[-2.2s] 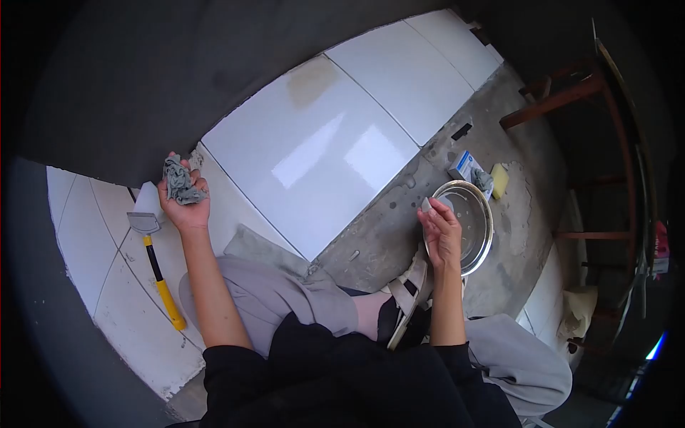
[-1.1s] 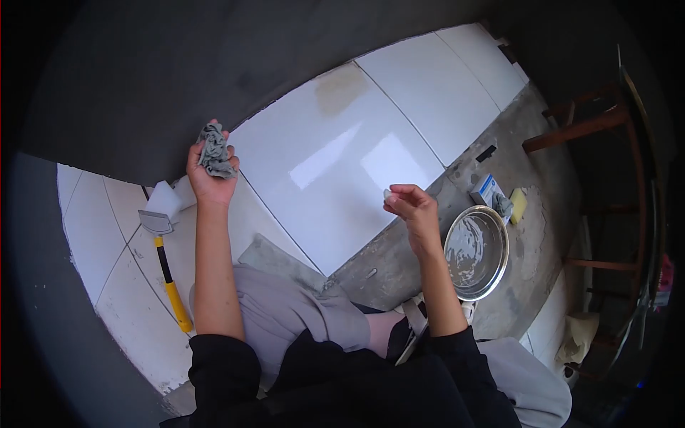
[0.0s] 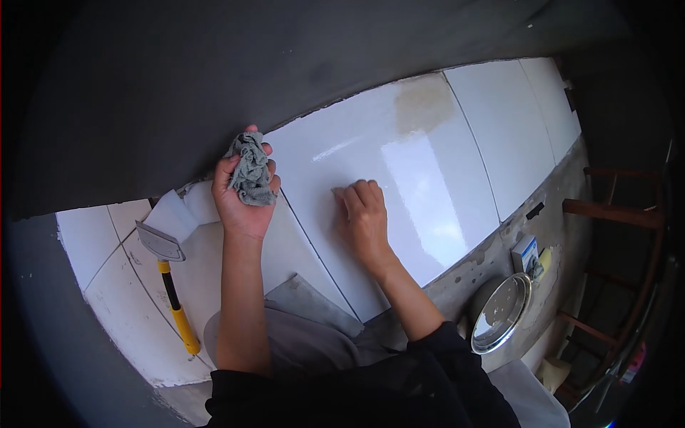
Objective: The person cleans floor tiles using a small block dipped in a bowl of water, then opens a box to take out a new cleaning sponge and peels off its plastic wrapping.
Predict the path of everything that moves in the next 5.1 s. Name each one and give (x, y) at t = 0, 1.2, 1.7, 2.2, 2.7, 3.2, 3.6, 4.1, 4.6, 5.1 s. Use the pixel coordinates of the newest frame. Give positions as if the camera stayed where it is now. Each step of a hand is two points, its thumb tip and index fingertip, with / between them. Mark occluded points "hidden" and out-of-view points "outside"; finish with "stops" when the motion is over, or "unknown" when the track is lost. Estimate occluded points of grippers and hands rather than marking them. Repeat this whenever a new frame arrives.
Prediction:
crumpled gray-green rag: (252, 168) (249, 169) (246, 168) (246, 169) (245, 170) (239, 173) stops
small worn cleaning block: (337, 192) (334, 177) (323, 144) (304, 164) (309, 203) (310, 215) (304, 211) (303, 208) hidden hidden
left hand: (234, 157)/(253, 129) (231, 158)/(251, 130) (225, 156)/(245, 126) (224, 157)/(247, 129) (224, 158)/(247, 132) (220, 160)/(242, 135) (213, 161)/(239, 133) stops
right hand: (345, 196)/(344, 195) (343, 184)/(339, 181) (331, 150)/(330, 152) (315, 171)/(308, 165) (319, 210)/(313, 207) (318, 217)/(312, 215) (314, 225)/(306, 217) (314, 223)/(306, 214) (294, 194)/(289, 184) (271, 164)/(269, 155)

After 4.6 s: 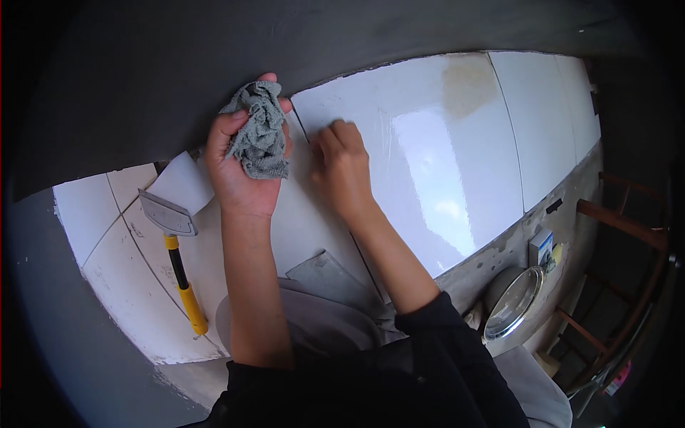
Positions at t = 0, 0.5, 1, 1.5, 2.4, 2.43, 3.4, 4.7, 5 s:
right hand: (323, 159)/(319, 147) (298, 123)/(297, 112) (311, 130)/(308, 117) (308, 131)/(308, 119) (306, 129)/(308, 116) (307, 131)/(308, 119) (311, 123)/(308, 112) (307, 142)/(306, 132) (313, 158)/(312, 146)

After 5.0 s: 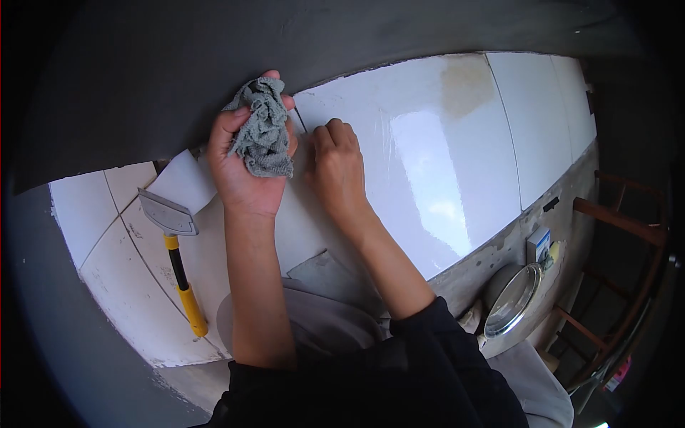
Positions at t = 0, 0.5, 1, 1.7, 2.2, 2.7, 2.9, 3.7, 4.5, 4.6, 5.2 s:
crumpled gray-green rag: (262, 126) (255, 129) (247, 131) (246, 132) (246, 132) (245, 132) (245, 132) (243, 132) stops
left hand: (234, 109)/(273, 77) (229, 110)/(266, 82) (213, 107)/(250, 78) (210, 107)/(248, 79) (211, 108)/(249, 78) (209, 108)/(249, 78) stops
right hand: (315, 157)/(314, 146) (326, 108)/(324, 103) (326, 103)/(318, 95) (306, 101)/(307, 93) (312, 98)/(313, 92) (304, 99)/(303, 96) (303, 100)/(303, 96) (308, 97)/(310, 91) (321, 98)/(322, 96) (338, 89)/(340, 87) (336, 81)/(341, 81)

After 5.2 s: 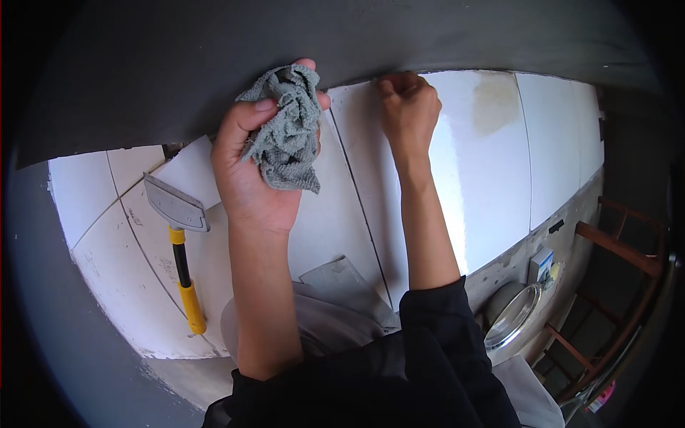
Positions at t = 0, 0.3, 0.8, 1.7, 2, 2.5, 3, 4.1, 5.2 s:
small worn cleaning block: hidden hidden hidden hidden hidden hidden hidden (405, 95) (449, 71)
left hand: (250, 94)/(294, 65) (251, 92)/(295, 64) (248, 92)/(295, 64) (245, 94)/(290, 63) (244, 91)/(291, 63) (244, 91)/(291, 62) (245, 98)/(289, 66) (244, 95)/(291, 64) (243, 107)/(295, 69)
right hand: (379, 85)/(384, 85) (374, 82)/(379, 83) (361, 84)/(367, 83) (386, 83)/(389, 83) (392, 82)/(395, 82) (393, 85)/(395, 84) (408, 78)/(409, 78) (416, 102)/(415, 96) (455, 74)/(451, 69)

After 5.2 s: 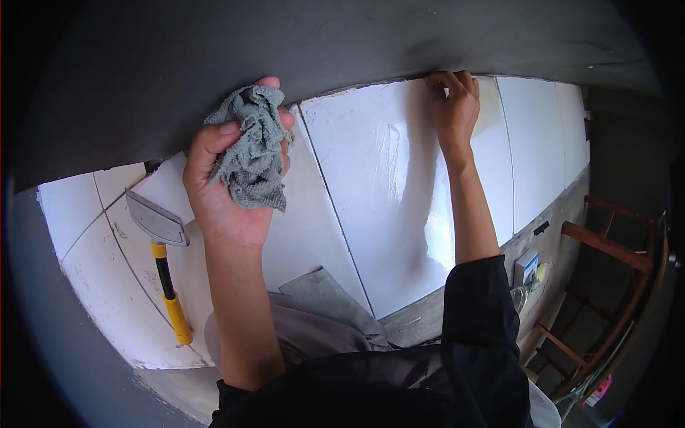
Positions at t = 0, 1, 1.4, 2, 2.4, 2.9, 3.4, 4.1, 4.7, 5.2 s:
left hand: (216, 129)/(266, 88) (218, 127)/(261, 88) (218, 127)/(261, 89) (220, 118)/(264, 84) (217, 114)/(260, 83) (216, 124)/(258, 93) (215, 113)/(262, 80) stops
right hand: (435, 82)/(431, 78) (451, 81)/(455, 77) (449, 79)/(451, 80) (432, 79)/(436, 81) (419, 82)/(422, 83) (418, 80)/(421, 82) (400, 84)/(403, 86) (366, 91)/(369, 91) (361, 91)/(366, 93) (334, 98)/(341, 95)

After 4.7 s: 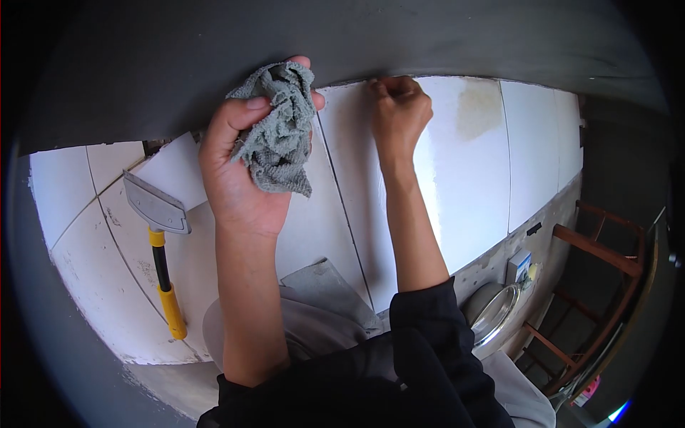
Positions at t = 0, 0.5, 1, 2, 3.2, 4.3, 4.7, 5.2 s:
small worn cleaning block: hidden hidden hidden (415, 81) (416, 89) (383, 172) (396, 133) (404, 120)
left hand: (241, 92)/(287, 63) (243, 89)/(290, 63) (240, 91)/(285, 62) (243, 92)/(289, 63) (240, 91)/(286, 64) (235, 100)/(286, 65) (262, 93)/(304, 67) (266, 101)/(311, 74)
right hand: (377, 85)/(381, 87) (350, 89)/(357, 87) (400, 82)/(403, 85) (423, 89)/(424, 78) (429, 100)/(425, 89) (397, 182)/(396, 174) (408, 144)/(407, 142) (420, 124)/(418, 125)

